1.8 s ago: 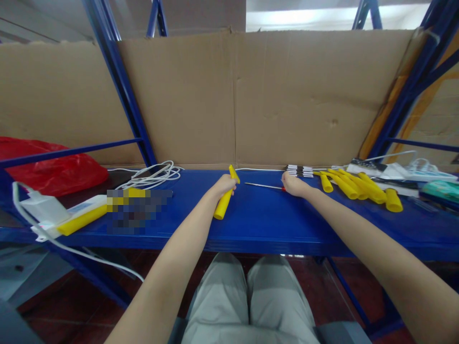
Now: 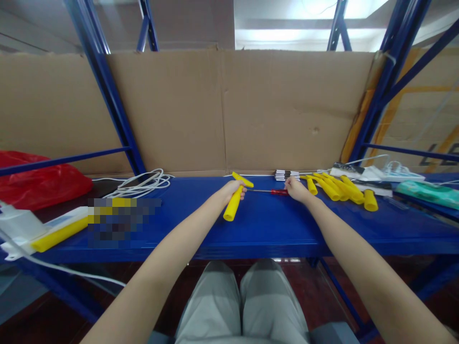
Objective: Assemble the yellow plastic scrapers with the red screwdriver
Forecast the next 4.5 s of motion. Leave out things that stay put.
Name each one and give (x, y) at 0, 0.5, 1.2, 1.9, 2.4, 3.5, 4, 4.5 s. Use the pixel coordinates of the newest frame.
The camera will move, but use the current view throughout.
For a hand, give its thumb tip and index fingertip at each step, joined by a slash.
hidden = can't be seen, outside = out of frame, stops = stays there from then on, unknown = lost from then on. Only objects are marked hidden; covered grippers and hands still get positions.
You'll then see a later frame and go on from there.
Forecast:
yellow plastic scraper: (236, 197) (248, 190) (262, 181) (247, 192) stops
right hand: (287, 185)/(284, 184) (288, 184)/(285, 185) (290, 186)/(287, 185) (301, 181)/(300, 182) (301, 182)/(302, 182) (282, 184)/(280, 186) (290, 173)/(291, 175) (303, 183)/(304, 183)

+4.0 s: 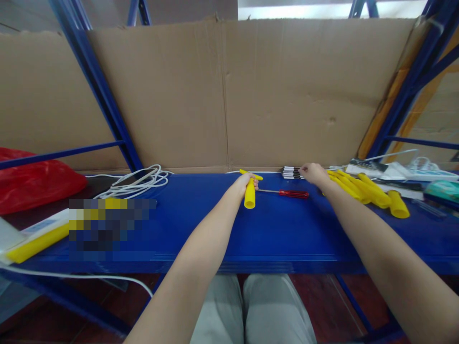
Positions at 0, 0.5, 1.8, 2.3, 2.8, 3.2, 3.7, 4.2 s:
yellow plastic scraper: (250, 190) (250, 191) (232, 188) (211, 196) (214, 198) (215, 202) (221, 204) (221, 204)
left hand: (256, 177)/(257, 174) (256, 177)/(258, 175) (245, 175)/(247, 175) (224, 186)/(225, 177) (222, 185)/(217, 178) (227, 189)/(225, 183) (234, 188)/(231, 184) (234, 189)/(230, 184)
right hand: (300, 170)/(300, 173) (314, 181)/(314, 182) (307, 174)/(306, 177) (283, 190)/(286, 194) (285, 194)/(286, 195) (284, 187)/(283, 187) (280, 191)/(278, 190) (280, 191)/(278, 189)

